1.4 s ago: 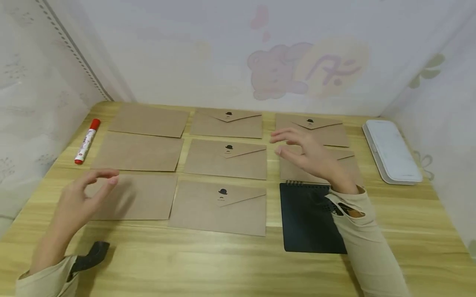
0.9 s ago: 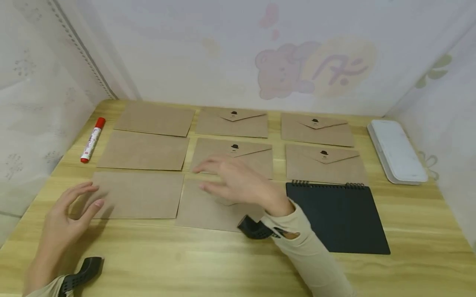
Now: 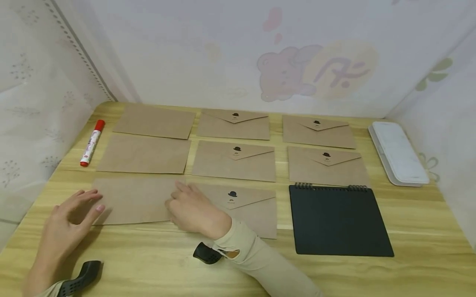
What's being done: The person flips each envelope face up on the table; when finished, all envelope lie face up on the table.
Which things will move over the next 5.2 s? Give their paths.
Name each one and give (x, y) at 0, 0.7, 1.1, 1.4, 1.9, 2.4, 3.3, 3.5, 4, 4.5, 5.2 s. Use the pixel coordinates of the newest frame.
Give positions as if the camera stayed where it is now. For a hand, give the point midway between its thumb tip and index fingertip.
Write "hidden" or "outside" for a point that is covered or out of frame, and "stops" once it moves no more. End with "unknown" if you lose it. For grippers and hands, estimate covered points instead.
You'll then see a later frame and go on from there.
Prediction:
brown kraft envelope: (135, 200) (127, 195) (126, 192) (127, 191) (109, 194) (112, 194) (124, 196) (126, 196) (131, 199) (129, 204) (129, 206)
left hand: (93, 202) (78, 209) (71, 208) (69, 203) (47, 207) (58, 201) (82, 202) (83, 201) (89, 205) (79, 203) (98, 146)
right hand: (164, 215) (160, 185) (163, 175) (164, 175) (151, 186) (151, 188) (156, 197) (157, 199) (159, 205) (159, 190) (172, 162)

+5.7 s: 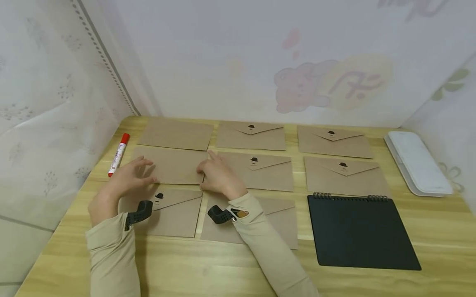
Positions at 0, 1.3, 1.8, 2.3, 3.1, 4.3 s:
brown kraft envelope: (167, 166) (170, 161) (169, 158) (166, 153) (165, 155) (167, 162)
left hand: (147, 172) (130, 172) (119, 162) (120, 155) (126, 152) (130, 154)
right hand: (193, 180) (194, 162) (197, 152) (195, 150) (190, 152) (191, 159)

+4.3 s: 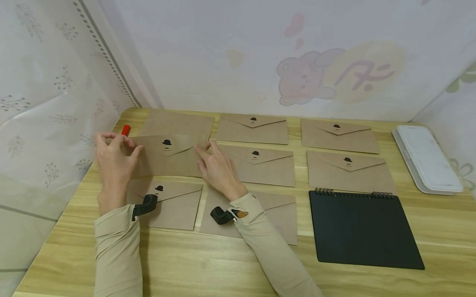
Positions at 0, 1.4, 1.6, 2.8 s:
left hand: (129, 147) (158, 162) stops
right hand: (190, 153) (190, 165) (189, 167) (193, 164)

